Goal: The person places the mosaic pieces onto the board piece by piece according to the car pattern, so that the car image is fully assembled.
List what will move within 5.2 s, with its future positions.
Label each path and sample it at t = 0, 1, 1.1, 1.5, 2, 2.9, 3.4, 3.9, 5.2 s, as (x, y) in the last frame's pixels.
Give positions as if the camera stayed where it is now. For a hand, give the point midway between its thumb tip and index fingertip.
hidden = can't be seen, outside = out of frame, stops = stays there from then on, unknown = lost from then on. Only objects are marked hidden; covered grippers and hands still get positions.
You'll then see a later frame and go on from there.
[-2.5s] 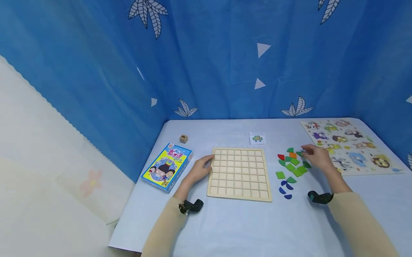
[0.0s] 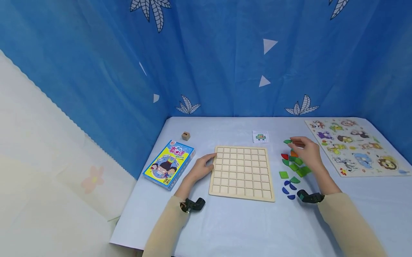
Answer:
dark green quarter-circle piece: (288, 142) (233, 158) (232, 160) stops
light green square piece: (284, 174) (284, 174) (284, 174) (284, 174) (284, 174) (284, 174) (282, 172) (256, 156) (240, 162)
right hand: (291, 142) (235, 158) (234, 159) (233, 162) (237, 159) (287, 175) (284, 172) (259, 156) (241, 163)

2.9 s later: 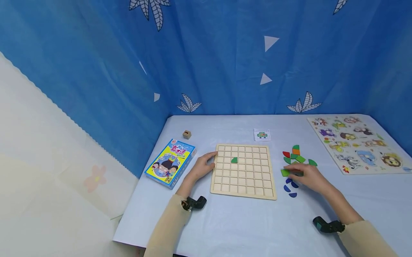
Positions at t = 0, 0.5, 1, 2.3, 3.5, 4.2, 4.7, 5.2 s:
light green square piece: (285, 172) (284, 170) (257, 154) (241, 161) stops
dark green quarter-circle piece: (313, 163) (313, 163) (313, 163) (313, 163) (312, 162) (311, 156) (272, 149) (251, 157)
right hand: (288, 174) (286, 170) (260, 154) (242, 161) (315, 164) (312, 156) (273, 149) (252, 157)

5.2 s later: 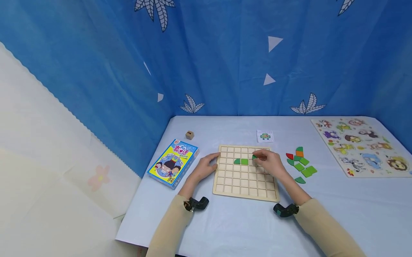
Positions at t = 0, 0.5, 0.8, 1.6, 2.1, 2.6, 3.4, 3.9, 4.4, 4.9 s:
dark green quarter-circle piece: (299, 149) (299, 149) (299, 149) (299, 149) (299, 149) (301, 147) (273, 145) (235, 161) (229, 167) (229, 167)
right hand: (255, 158) (251, 162) (250, 163) (300, 140) (303, 148) (306, 146) (277, 144) (236, 162) (229, 167) (229, 169)

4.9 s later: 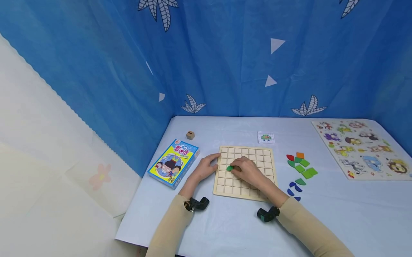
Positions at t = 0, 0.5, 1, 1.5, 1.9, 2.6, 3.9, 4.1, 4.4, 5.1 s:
light green square piece: (305, 163) (305, 163) (305, 163) (305, 163) (305, 163) (306, 162) (238, 166) stops
right hand: (230, 170) (229, 168) (264, 152) (312, 156) (311, 163) (311, 163) (239, 166) (238, 168) (237, 169) (273, 147)

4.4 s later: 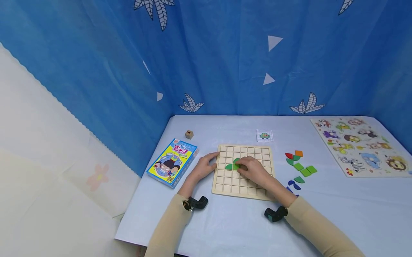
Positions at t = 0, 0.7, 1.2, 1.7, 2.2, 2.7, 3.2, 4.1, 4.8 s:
orange square piece: (299, 153) (299, 153) (299, 153) (299, 154) (293, 147) (262, 153) (244, 166) stops
right hand: (236, 168) (271, 146) (300, 147) (302, 153) (295, 147) (263, 155) (244, 167) (243, 170) (267, 154)

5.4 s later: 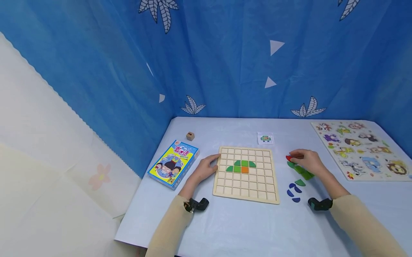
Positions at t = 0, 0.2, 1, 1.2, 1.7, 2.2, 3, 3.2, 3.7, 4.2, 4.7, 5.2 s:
red quarter-circle piece: (289, 158) (289, 156) (289, 154) (291, 155) (288, 154) (287, 155) (287, 155) (286, 154) (260, 163) (253, 169) stops
right hand: (292, 157) (292, 157) (291, 155) (290, 156) (286, 155) (288, 155) (286, 156) (285, 154) (259, 164) (251, 171) stops

